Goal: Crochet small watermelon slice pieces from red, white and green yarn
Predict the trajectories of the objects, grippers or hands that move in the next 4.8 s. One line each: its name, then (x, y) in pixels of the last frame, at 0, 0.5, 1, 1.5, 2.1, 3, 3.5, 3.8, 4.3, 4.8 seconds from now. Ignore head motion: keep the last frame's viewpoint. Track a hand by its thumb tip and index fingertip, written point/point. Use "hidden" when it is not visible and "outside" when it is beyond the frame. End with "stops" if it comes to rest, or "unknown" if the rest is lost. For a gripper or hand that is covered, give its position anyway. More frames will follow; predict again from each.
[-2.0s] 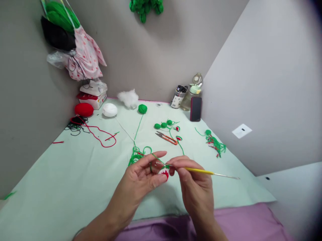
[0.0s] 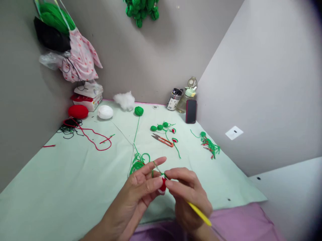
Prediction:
yellow-handled crochet hook: (199, 213) (195, 185) (198, 173) (190, 171) (193, 179) (198, 175) (190, 181) (189, 173) (190, 164) (192, 230)
red, white and green crochet piece: (163, 185) (161, 181) (150, 175) (155, 175) (157, 176) (151, 178) (158, 176) stops
left hand: (164, 174)/(163, 158) (163, 175)/(161, 159) (157, 169)/(157, 157) (158, 171)/(159, 159) (161, 172)/(161, 164) (156, 166)/(154, 167) (162, 173)/(160, 166) (158, 171)/(157, 161) (157, 171)/(158, 162) (160, 174)/(156, 159)
right hand: (173, 189)/(168, 185) (173, 175)/(165, 175) (176, 171)/(170, 172) (172, 170)/(166, 170) (169, 169)/(164, 169) (177, 170)/(171, 170) (167, 176)/(160, 176) (172, 170)/(165, 172) (181, 165)/(173, 170) (167, 187)/(155, 185)

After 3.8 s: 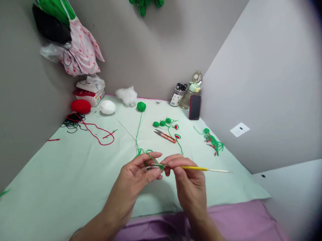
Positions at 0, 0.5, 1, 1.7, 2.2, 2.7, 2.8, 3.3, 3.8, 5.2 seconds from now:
yellow-handled crochet hook: (194, 168) (195, 159) (197, 224) (195, 182) (193, 170) (198, 161) (204, 169) (187, 220) (216, 208) hidden
red, white and green crochet piece: (160, 171) (160, 173) (160, 172) (161, 172) (163, 173) (162, 173) (161, 172) (158, 172) (163, 181) (162, 177)
loose green yarn: (143, 153) (143, 154) (142, 154) (143, 156) (144, 156) (144, 156) (144, 155) (137, 158) (145, 155) (141, 158)
left hand: (162, 165)/(161, 156) (161, 166)/(161, 157) (163, 168)/(160, 154) (164, 168)/(160, 152) (166, 168)/(164, 154) (163, 168)/(162, 157) (162, 168)/(161, 156) (163, 169)/(161, 158) (155, 164)/(162, 156) (156, 175)/(155, 155)
right hand: (176, 166)/(169, 167) (185, 161)/(177, 165) (170, 181)/(158, 179) (168, 173)/(159, 170) (174, 166)/(167, 166) (185, 162)/(175, 166) (185, 169)/(174, 170) (168, 183)/(158, 176) (181, 185)/(170, 185) unknown

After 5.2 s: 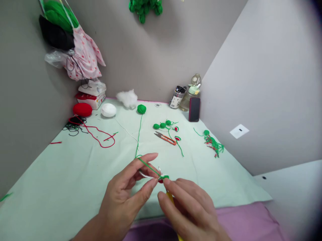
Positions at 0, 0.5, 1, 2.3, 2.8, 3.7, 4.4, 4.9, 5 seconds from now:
yellow-handled crochet hook: hidden (172, 201) (174, 211) (200, 182) (195, 167) (208, 206) (194, 181) (195, 169) (190, 173)
red, white and green crochet piece: (163, 179) (161, 182) (163, 181) (155, 177) (162, 176) (160, 175) (161, 175) (157, 175) (161, 175)
loose green yarn: (142, 161) (145, 158) (145, 158) (143, 159) (143, 160) (146, 159) (148, 160) stops
left hand: (157, 177)/(156, 157) (159, 173)/(158, 157) (163, 175)/(160, 157) (160, 169)/(162, 160) (163, 171)/(164, 161) (160, 171)/(159, 159) (164, 171)/(162, 157) (161, 168)/(160, 154) (163, 170)/(161, 155)

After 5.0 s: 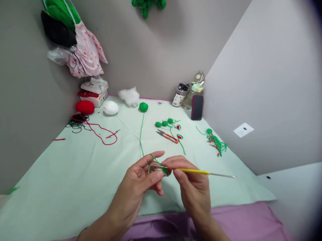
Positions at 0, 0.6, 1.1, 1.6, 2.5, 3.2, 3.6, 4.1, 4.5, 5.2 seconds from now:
yellow-handled crochet hook: (194, 171) (197, 161) (209, 207) (180, 219) (198, 167) (196, 162) (211, 206) (208, 197) (201, 173) (193, 170)
right hand: (177, 167)/(169, 167) (185, 162)/(176, 165) (181, 186)/(168, 182) (168, 182)/(155, 180) (181, 166)/(174, 167) (186, 163)/(178, 168) (180, 185)/(167, 182) (180, 182)/(169, 176) (182, 169)/(174, 170) (177, 168)/(169, 170)

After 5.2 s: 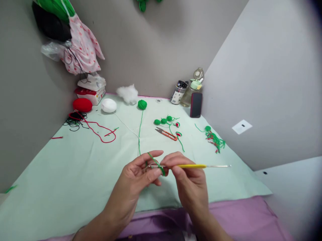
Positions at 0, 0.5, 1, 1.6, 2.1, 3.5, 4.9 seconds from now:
yellow-handled crochet hook: (191, 166) (191, 157) (200, 160) (192, 139) (144, 151) (131, 147) (130, 146)
red, white and green crochet piece: (162, 171) (164, 169) (167, 163) (169, 140) (147, 131) (137, 140) (135, 139)
orange thread snips: (167, 134) (167, 134) (167, 134) (167, 134) (167, 134) (145, 138) (140, 135)
loose green yarn: (150, 155) (151, 152) (155, 150) (139, 136) (142, 121) (134, 132) (135, 132)
left hand: (163, 165)/(161, 153) (164, 160)/(163, 151) (171, 158)/(171, 149) (158, 138)/(159, 122) (150, 121)/(149, 120) (136, 133)/(139, 132) (135, 130)/(137, 130)
right hand: (175, 164)/(168, 166) (176, 158)/(169, 159) (177, 151)/(170, 151) (168, 135)/(166, 135) (148, 139)/(139, 138) (141, 139)/(143, 143) (136, 134)/(141, 142)

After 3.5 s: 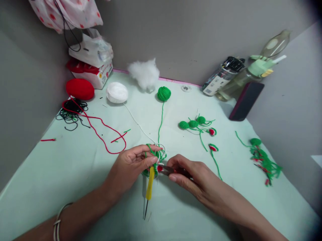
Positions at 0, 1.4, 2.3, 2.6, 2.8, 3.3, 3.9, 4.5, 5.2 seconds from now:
yellow-handled crochet hook: (150, 185) (150, 187) (151, 195) (150, 190) (150, 194) (151, 201) (150, 207) (149, 208) (147, 207)
red, white and green crochet piece: (159, 169) (157, 171) (160, 175) (161, 176) (162, 177) (163, 182) (164, 189) stops
orange thread snips: (175, 171) (169, 171) (174, 169) (177, 169) (179, 171) (179, 174) (179, 179) stops
left hand: (159, 157)/(161, 151) (158, 154)/(160, 151) (161, 159)/(160, 157) (162, 163)/(162, 160) (164, 165)/(164, 162) (165, 167)/(165, 165) (168, 172)/(167, 173) (167, 172)/(166, 176) (167, 169)/(163, 175)
right hand: (169, 173)/(168, 174) (163, 171)/(167, 176) (166, 176)/(167, 173) (172, 175)/(173, 175) (173, 174)/(176, 176) (171, 179)/(175, 180) (170, 187)/(173, 185) (169, 186)/(171, 191) (172, 184)/(174, 189)

